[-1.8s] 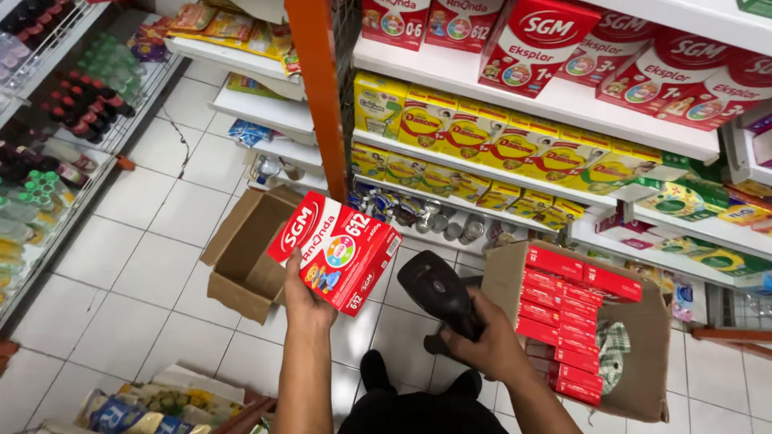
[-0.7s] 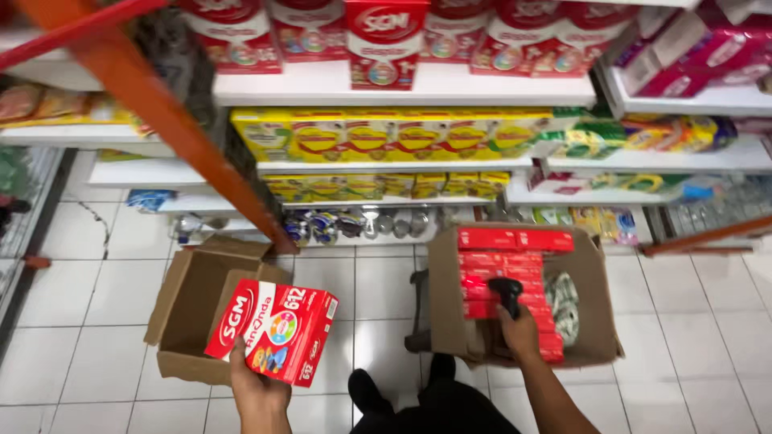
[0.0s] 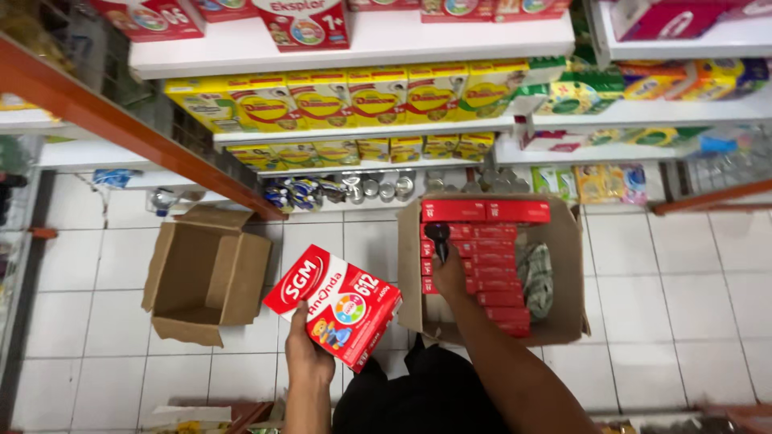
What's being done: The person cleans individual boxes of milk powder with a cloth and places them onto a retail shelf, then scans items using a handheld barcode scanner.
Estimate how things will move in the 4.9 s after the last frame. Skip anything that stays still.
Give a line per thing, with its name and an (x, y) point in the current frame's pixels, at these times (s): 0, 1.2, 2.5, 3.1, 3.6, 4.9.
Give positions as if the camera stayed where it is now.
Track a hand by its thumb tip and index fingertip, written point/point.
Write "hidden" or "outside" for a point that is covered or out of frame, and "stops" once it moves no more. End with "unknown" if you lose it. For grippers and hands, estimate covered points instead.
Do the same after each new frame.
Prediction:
red SGM Ananda 6-12 milk box: (334, 306) (235, 260) (184, 230) (191, 121) (185, 7) (202, 3)
left hand: (300, 302)/(311, 295) (238, 289)/(247, 273) (200, 281)/(208, 250) (216, 179)/(200, 146) (201, 68)/(183, 38) (216, 47)/(199, 39)
right hand: (435, 254)/(445, 240) (310, 261)/(309, 250) (271, 242)/(277, 228) (261, 170)/(272, 132) (244, 57)/(255, 36) (230, 68)/(238, 37)

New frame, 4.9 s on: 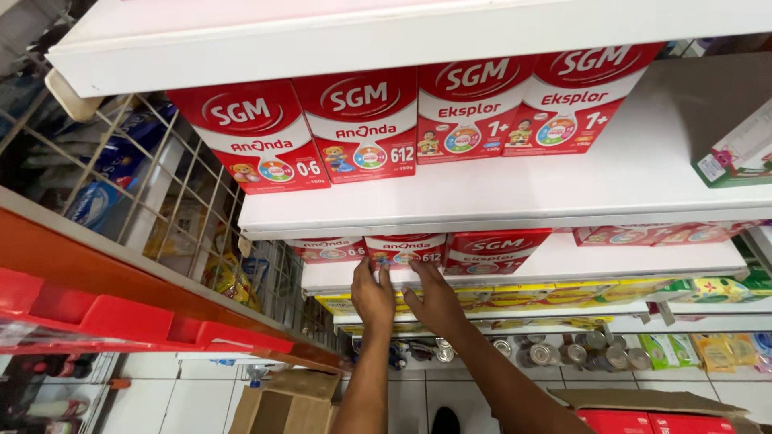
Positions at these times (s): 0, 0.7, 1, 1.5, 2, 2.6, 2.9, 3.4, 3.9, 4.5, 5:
red SGM Ananda 6-12 milk box: (405, 250) (414, 249) (446, 263) stops
left hand: (385, 264)/(368, 255) (384, 360)/(378, 354) outside outside outside outside outside outside outside outside outside
right hand: (405, 290)/(412, 260) (388, 283)/(393, 256) (390, 281)/(395, 260) outside outside outside outside outside outside outside outside

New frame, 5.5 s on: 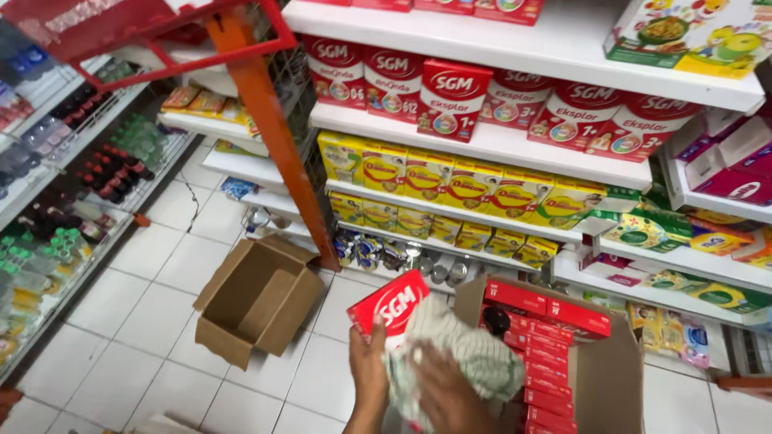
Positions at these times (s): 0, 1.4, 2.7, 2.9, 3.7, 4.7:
green and white checked cloth: (456, 356) (388, 373) (462, 379) (482, 369) (615, 299) (415, 277)
red SGM Ananda 0-6 milk box: (396, 323) (304, 328) (428, 407) (459, 403) (531, 283) (371, 266)
left hand: (377, 323)/(379, 316) (273, 295)/(289, 286) (388, 374)/(404, 356) (385, 376)/(403, 359) (476, 295)/(485, 287) (373, 282)/(363, 272)
right hand: (417, 390)/(410, 351) (380, 326)/(366, 324) (439, 373)/(423, 360) (459, 375)/(443, 361) (558, 338)/(575, 299) (405, 323)/(396, 286)

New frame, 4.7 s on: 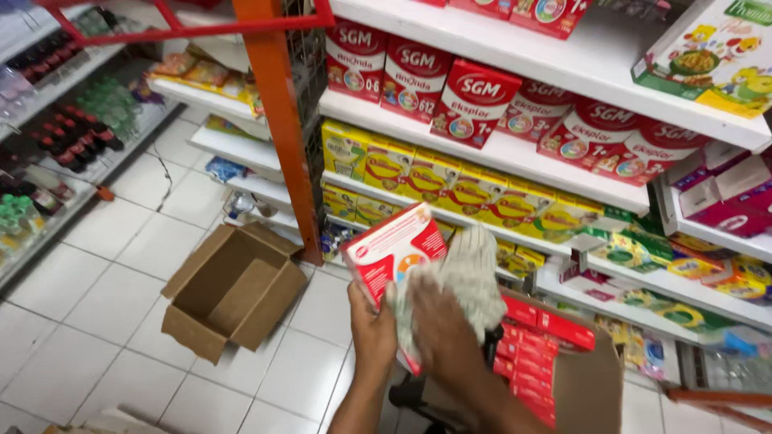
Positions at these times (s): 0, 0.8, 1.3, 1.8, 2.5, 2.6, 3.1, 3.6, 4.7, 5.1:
black handheld barcode scanner: (492, 344) (492, 344) (492, 344) (492, 344) (501, 353) (508, 359) (537, 383) (560, 379) (491, 325) (487, 318)
green and white checked cloth: (461, 287) (435, 284) (603, 407) (575, 422) stops
red SGM Ananda 0-6 milk box: (399, 268) (396, 341) (396, 360) (430, 325) (398, 333) (399, 327) (419, 316) (430, 317) (316, 379) (308, 287)
left hand: (389, 281)/(377, 269) (370, 324)/(367, 305) (372, 350)/(379, 342) (407, 314)/(409, 310) (369, 330)/(377, 322) (371, 327)/(378, 320) (394, 319)/(400, 314) (407, 317)/(411, 313) (295, 384)/(297, 377) (292, 288)/(283, 280)
right hand: (418, 325)/(412, 287) (447, 281)/(447, 270) (555, 410)/(561, 411) (469, 354)/(468, 356) (481, 362)/(482, 358) (490, 377)/(490, 370) (505, 416)/(514, 387) (520, 408)/(527, 379) (479, 339)/(485, 333) (496, 323)/(508, 313)

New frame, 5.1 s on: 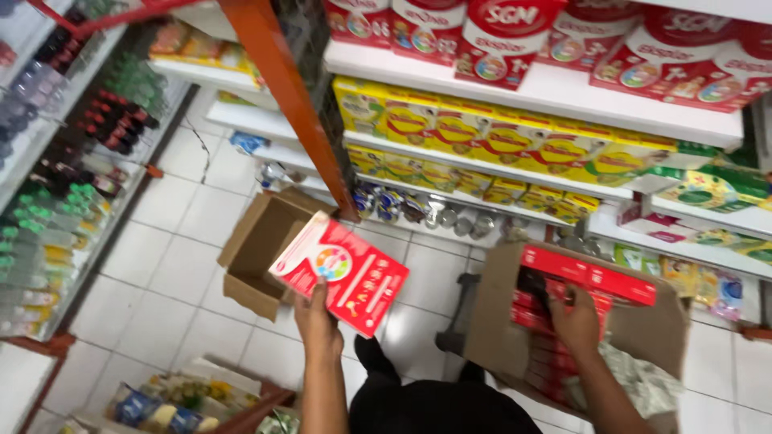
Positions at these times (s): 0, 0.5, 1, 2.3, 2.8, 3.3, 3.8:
red SGM Ananda 0-6 milk box: (340, 272) (312, 227) (358, 204) (372, 111) (347, 48) (353, 44) (356, 52)
left hand: (323, 277)/(314, 265) (283, 225)/(291, 206) (349, 227)/(326, 197) (353, 164)/(348, 152) (337, 97)/(327, 82) (340, 86)/(333, 82) (356, 93)/(346, 88)
right hand: (547, 292)/(561, 281) (365, 262)/(377, 225) (387, 246)/(407, 225) (411, 157)/(417, 137) (384, 100)/(389, 75) (383, 87)/(387, 61) (373, 76)/(386, 50)

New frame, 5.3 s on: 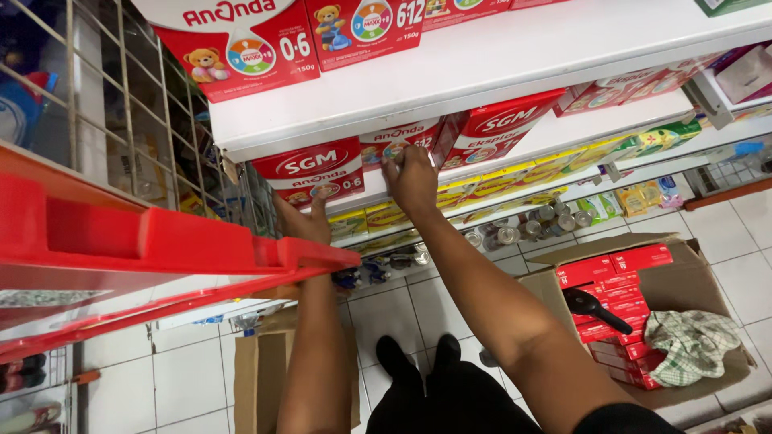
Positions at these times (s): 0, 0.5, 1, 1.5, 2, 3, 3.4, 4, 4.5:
black handheld barcode scanner: (594, 309) (594, 309) (594, 309) (594, 309) (594, 309) (594, 309) (618, 304) (667, 321) (667, 321)
green and white checked cloth: (690, 345) (690, 345) (690, 345) (736, 331) (728, 330) outside outside outside outside
red SGM Ananda 0-6 milk box: (311, 174) (310, 167) (295, 157) hidden hidden hidden hidden hidden hidden
red SGM milk box: (600, 330) (600, 330) (600, 330) (600, 330) (600, 330) (609, 336) (626, 333) (638, 343) (665, 346)
left hand: (328, 189)/(271, 181) (319, 190)/(272, 184) (390, 261)/(351, 247) (603, 353)/(582, 341) (611, 346)/(599, 325) (590, 332)/(579, 325) (605, 332)/(603, 320) (616, 345)/(613, 336) (648, 366)/(643, 335)
right hand: (384, 159)/(401, 161) (389, 160)/(399, 162) (456, 340)/(456, 318) (670, 349)/(692, 334) (680, 355)/(678, 350) (760, 409)/(760, 397) (763, 402)/(762, 408) (769, 395)/(756, 394) outside

